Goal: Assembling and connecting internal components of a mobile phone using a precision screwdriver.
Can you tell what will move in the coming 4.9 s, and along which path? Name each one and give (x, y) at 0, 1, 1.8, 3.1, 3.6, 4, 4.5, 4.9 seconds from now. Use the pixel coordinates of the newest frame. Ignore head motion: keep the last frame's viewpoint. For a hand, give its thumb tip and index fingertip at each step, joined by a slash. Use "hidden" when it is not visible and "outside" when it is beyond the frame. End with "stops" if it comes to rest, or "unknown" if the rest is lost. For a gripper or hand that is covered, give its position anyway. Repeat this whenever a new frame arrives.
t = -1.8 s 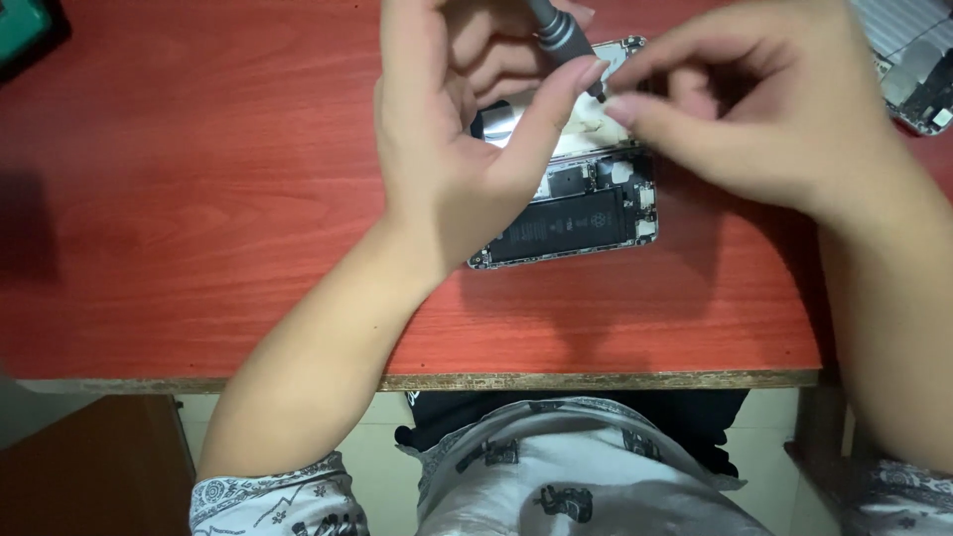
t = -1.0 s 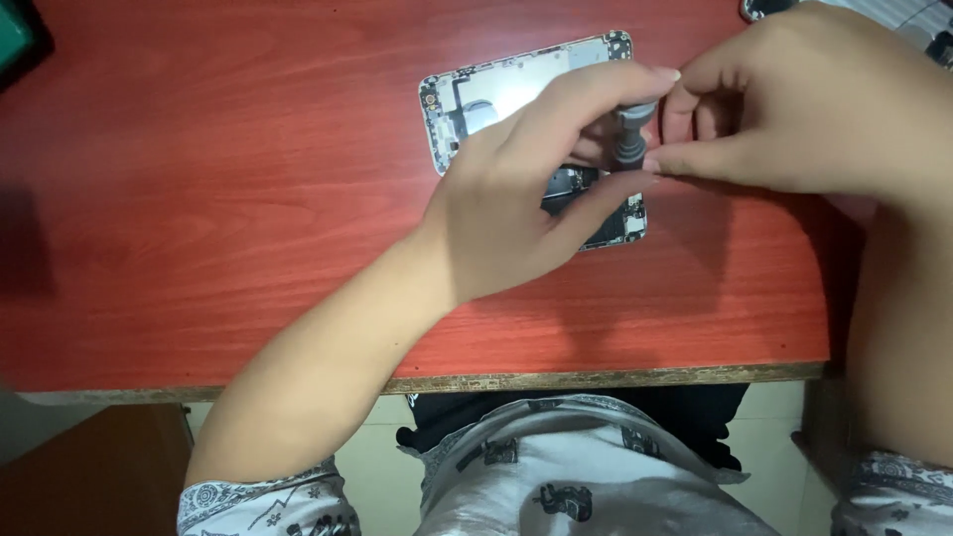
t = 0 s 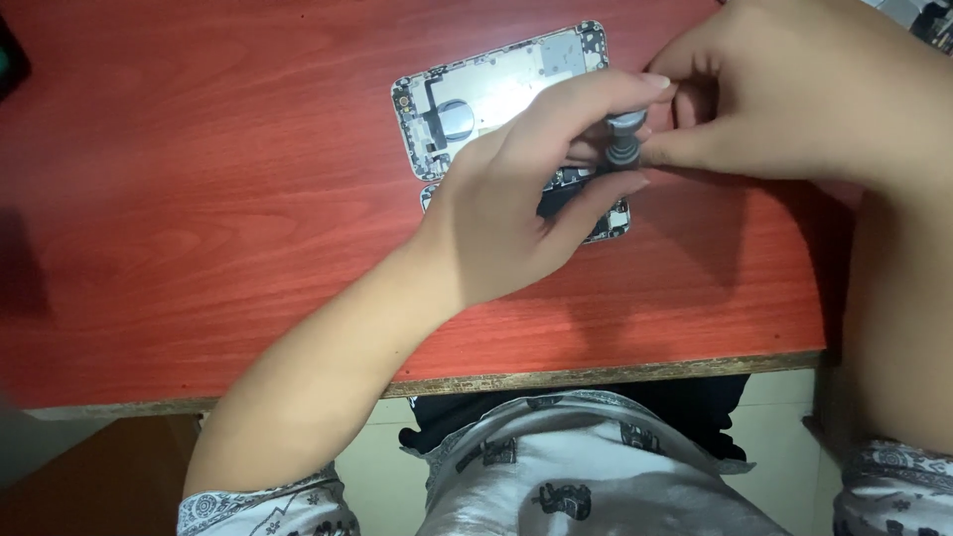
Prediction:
gray precision screwdriver: (624, 147) (568, 91) (574, 91) (621, 159) (632, 167) (572, 98) (533, 66) (534, 67)
left hand: (631, 171)/(651, 96) (589, 117)/(563, 6) (583, 119)/(574, 16) (637, 186)/(643, 108) (645, 188)/(667, 119) (585, 130)/(551, 22) (570, 102)/outside (573, 102)/outside
right hand: (656, 139)/(692, 157) (610, 153)/(640, 156) (615, 149)/(674, 159) (664, 139)/(705, 144) (661, 143)/(708, 147) (637, 149)/(630, 154) (603, 137)/(606, 134) (609, 135)/(616, 139)

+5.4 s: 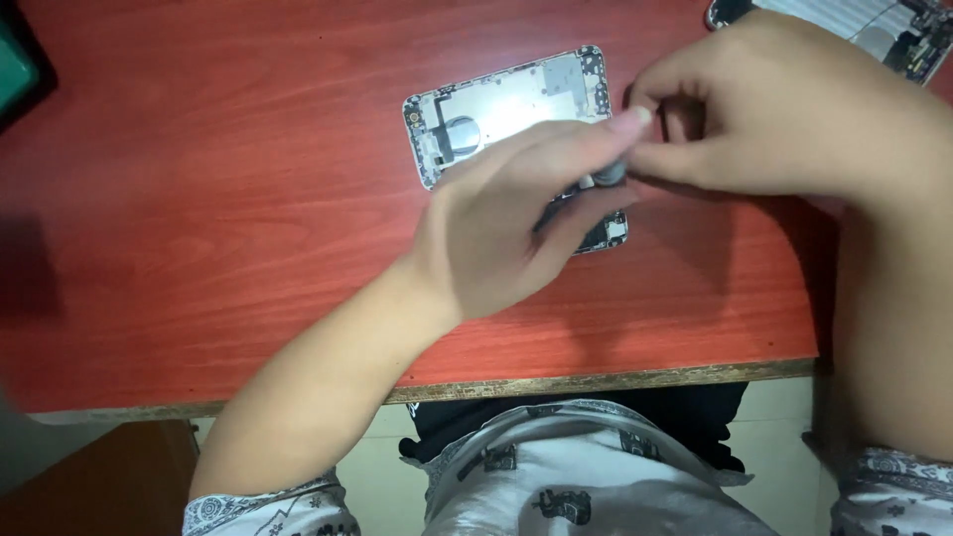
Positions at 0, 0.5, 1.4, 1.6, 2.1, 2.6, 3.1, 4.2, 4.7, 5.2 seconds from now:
gray precision screwdriver: (609, 173) (621, 175) hidden hidden hidden (455, 33) (484, 47) (466, 46) stops
left hand: (631, 192)/(627, 122) (637, 198)/(647, 134) (644, 203)/(683, 216) (692, 229)/(696, 251) (666, 206)/(703, 227) (471, 47)/outside (509, 64)/(465, 27) (487, 63)/(448, 30) (497, 53)/(428, 19) (496, 51)/(417, 12)
right hand: (638, 149)/(667, 162) (655, 153)/(690, 161) (663, 158)/(687, 164) (660, 162)/(674, 167) (663, 159)/(674, 176) (619, 151)/(680, 156) (580, 107)/(577, 114) (574, 115)/(570, 119) (553, 138)/(552, 116) (538, 148)/(550, 133)

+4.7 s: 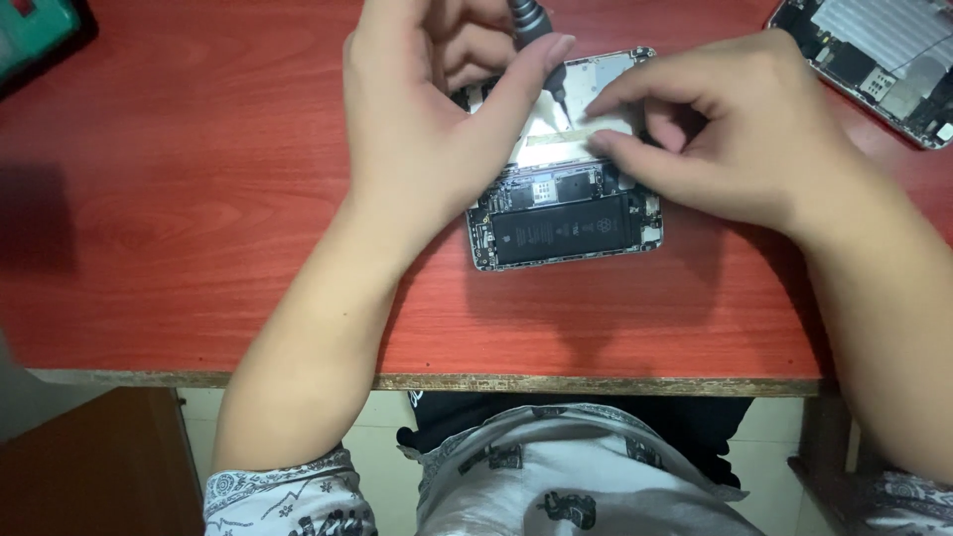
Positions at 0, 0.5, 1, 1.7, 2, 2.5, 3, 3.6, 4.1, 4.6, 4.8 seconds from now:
gray precision screwdriver: (536, 33) (540, 31) (536, 28) (536, 26) (530, 24) (527, 21) (534, 24) (554, 53) (643, 160) (618, 117) (617, 114)
left hand: (561, 44)/(499, 2) (563, 42)/outside (562, 41)/outside (564, 47)/outside (560, 44)/outside (558, 45)/outside (565, 54)/outside (589, 80)/outside (646, 182)/(682, 115) (637, 141)/(626, 49) (630, 136)/(619, 43)
right hand: (596, 137)/(597, 115) (581, 146)/(595, 132) (583, 149)/(596, 139) (583, 146)/(597, 135) (587, 138)/(601, 126) (587, 133)/(601, 122) (585, 141)/(599, 127) (644, 131)/(672, 126) (660, 165)/(713, 173) (656, 257)/(676, 230) (645, 253)/(672, 235)

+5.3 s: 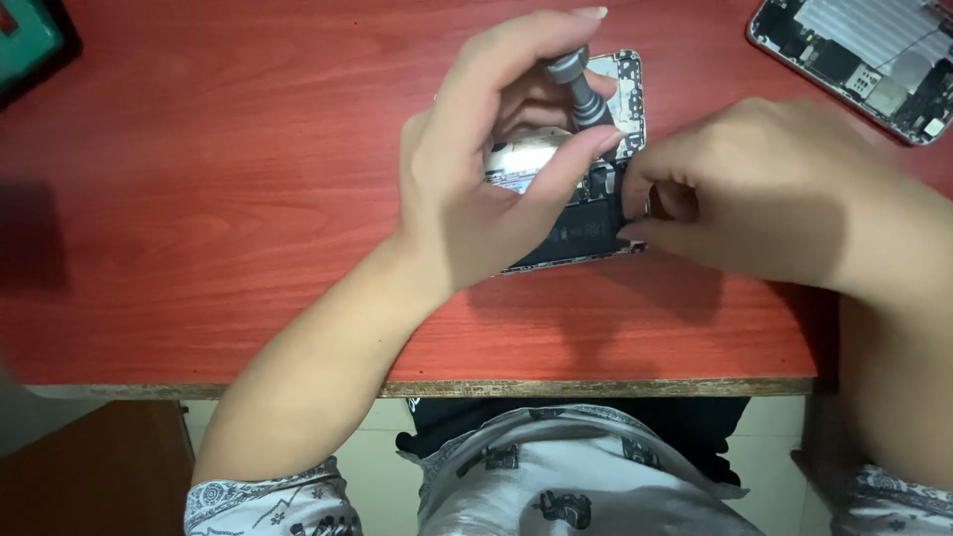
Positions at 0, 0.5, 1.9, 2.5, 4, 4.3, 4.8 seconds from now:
gray precision screwdriver: (588, 106) (569, 84) (668, 145) (511, 44) (645, 179) (646, 181) (648, 191)
left hand: (612, 132)/(581, 34) (598, 118)/(533, 18) (606, 171)/(707, 158) (522, 45)/outside (656, 201)/(679, 142) (654, 199)/(679, 144) (656, 204)/(680, 160)
right hand: (652, 228)/(662, 230) (632, 187)/(654, 183) (647, 204)/(686, 207) (627, 160)/(627, 146) (673, 175)/(725, 192) (672, 175)/(718, 192) (676, 178)/(712, 195)

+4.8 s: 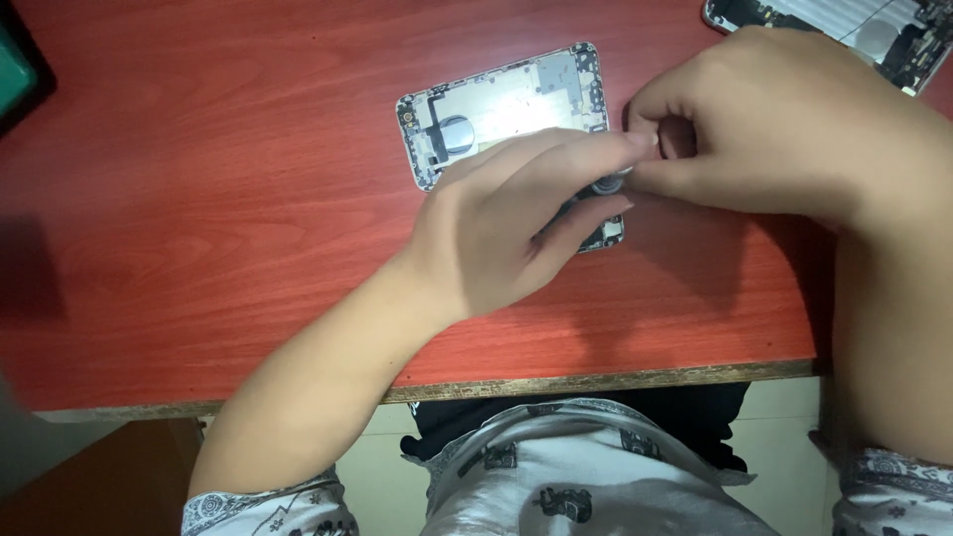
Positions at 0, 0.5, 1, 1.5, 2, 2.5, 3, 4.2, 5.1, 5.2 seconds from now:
gray precision screwdriver: (608, 183) hidden hidden hidden (372, 28) (452, 53) (452, 47) (446, 78) (428, 80) (441, 90)
open phone with black battery: (554, 217) (554, 217) (554, 217) (554, 217) (525, 209) (521, 193) stops
empty silver phone housing: (503, 112) (503, 112) (503, 112) (503, 112) (491, 113) (505, 94) stops
left hand: (619, 196)/(633, 150) (648, 232)/(620, 244) (653, 222)/(637, 245) (630, 201)/(667, 158) (407, 58)/outside (479, 85)/outside (483, 87)/outside (494, 117)/(396, 17) (482, 114)/(350, 14) (488, 125)/(381, 23)
right hand: (645, 167)/(683, 182) (631, 166)/(667, 186) (637, 168)/(674, 179) (661, 161)/(681, 183) (574, 267)/(556, 114) (554, 263)/(561, 125) (557, 82)/(564, 76) (522, 117)/(538, 117) (596, 69)/(623, 77) (593, 107)/(641, 118)

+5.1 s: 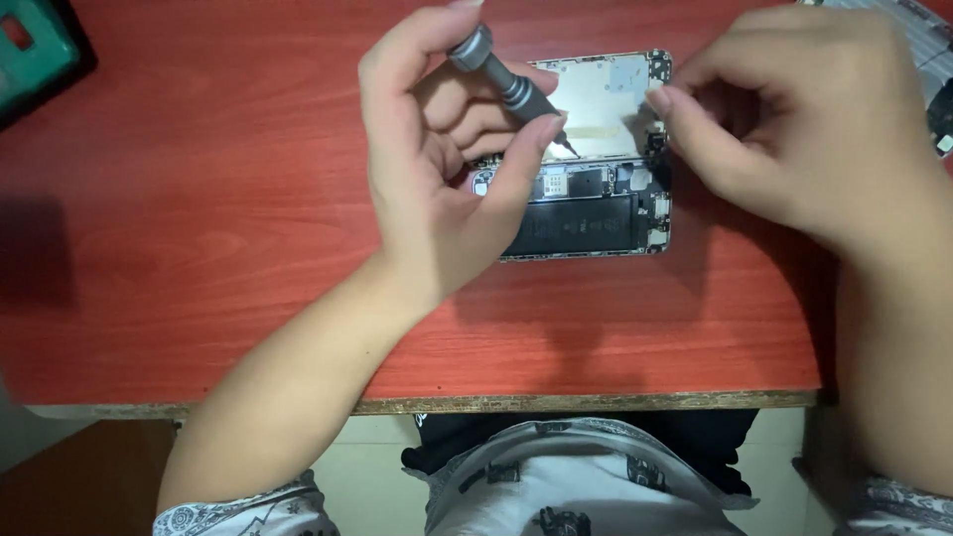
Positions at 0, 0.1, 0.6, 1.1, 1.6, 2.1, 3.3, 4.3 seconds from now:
gray precision screwdriver: (518, 92) (528, 103) (523, 94) (526, 94) (567, 128) (569, 137) (563, 115) (588, 189)
left hand: (559, 129)/(462, 22) (561, 140)/(489, 34) (550, 109)/(475, 11) (553, 112)/(482, 14) (576, 156)/(575, 76) (571, 160)/(574, 80) (562, 113)/(567, 52) (603, 201)/(625, 144)
right hand: (658, 96)/(683, 105) (647, 132)/(692, 145) (635, 171)/(711, 182) (611, 178)/(705, 182) (610, 175)/(699, 182) (611, 176)/(697, 181) (607, 182)/(696, 184) (607, 187)/(689, 175)

